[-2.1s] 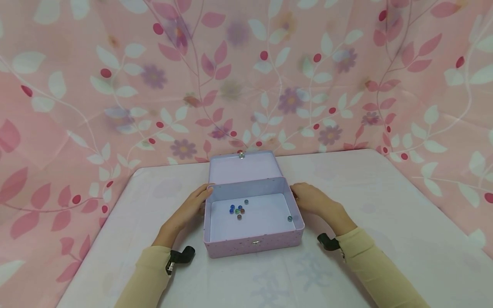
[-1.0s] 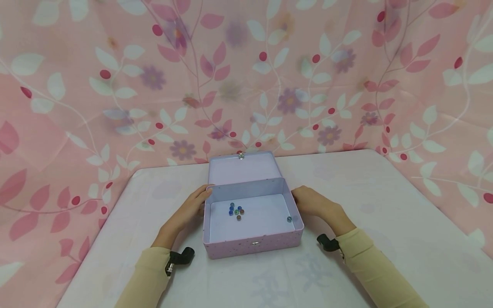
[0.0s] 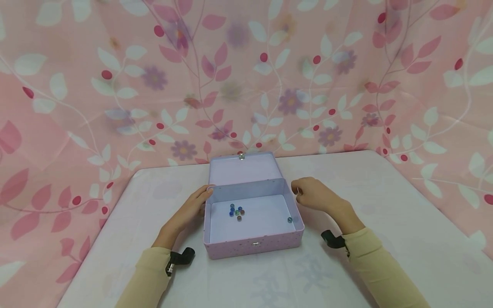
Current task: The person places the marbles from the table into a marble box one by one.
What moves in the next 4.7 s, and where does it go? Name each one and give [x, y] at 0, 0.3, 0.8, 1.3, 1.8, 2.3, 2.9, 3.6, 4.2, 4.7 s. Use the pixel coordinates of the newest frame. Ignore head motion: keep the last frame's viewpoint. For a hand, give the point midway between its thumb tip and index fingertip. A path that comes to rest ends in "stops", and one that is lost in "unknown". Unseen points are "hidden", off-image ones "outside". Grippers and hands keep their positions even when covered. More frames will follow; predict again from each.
green glass marble: [299, 192] [294, 191] [286, 193] [278, 210] [277, 216] [277, 218] [244, 204] stops
right hand: [296, 197] [292, 193] [281, 195] [271, 213] [275, 217] [277, 218] [273, 208] [283, 193] [293, 189] [302, 188]

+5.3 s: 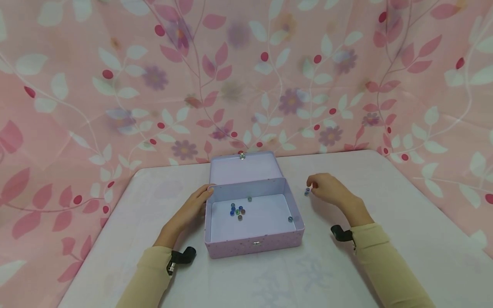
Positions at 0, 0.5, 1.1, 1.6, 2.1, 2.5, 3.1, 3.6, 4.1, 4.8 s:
blue glass marble: [308, 189] [309, 189] [315, 190] [312, 185] [304, 184] [294, 189] [290, 189] [290, 190] [287, 190] [280, 198]
right hand: [310, 188] [308, 191] [314, 195] [311, 189] [302, 188] [293, 191] [287, 193] [286, 193] [284, 194] [278, 202]

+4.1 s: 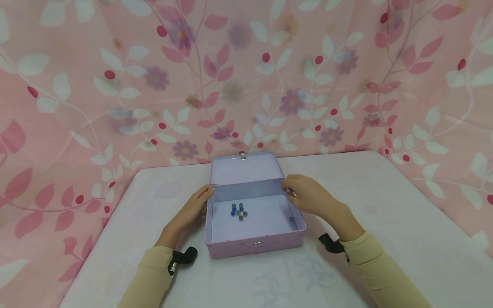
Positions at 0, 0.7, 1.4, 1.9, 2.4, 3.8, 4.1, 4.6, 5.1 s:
blue glass marble: [288, 190] [281, 198] [277, 213] [277, 213] [251, 209] stops
right hand: [285, 194] [279, 202] [281, 216] [279, 215] [278, 199] [307, 192] [306, 197] [309, 200] [304, 196]

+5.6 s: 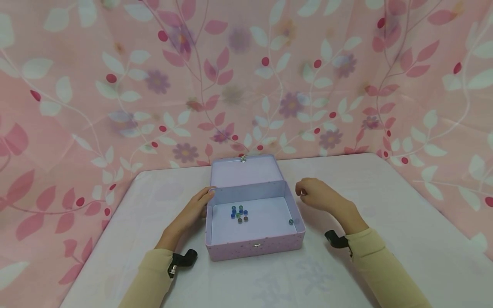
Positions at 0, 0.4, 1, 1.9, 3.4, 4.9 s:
blue glass marble: [302, 194] hidden hidden [294, 210] [294, 192] [262, 221]
right hand: [300, 197] [295, 202] [296, 200] [295, 197] [290, 196] [260, 225]

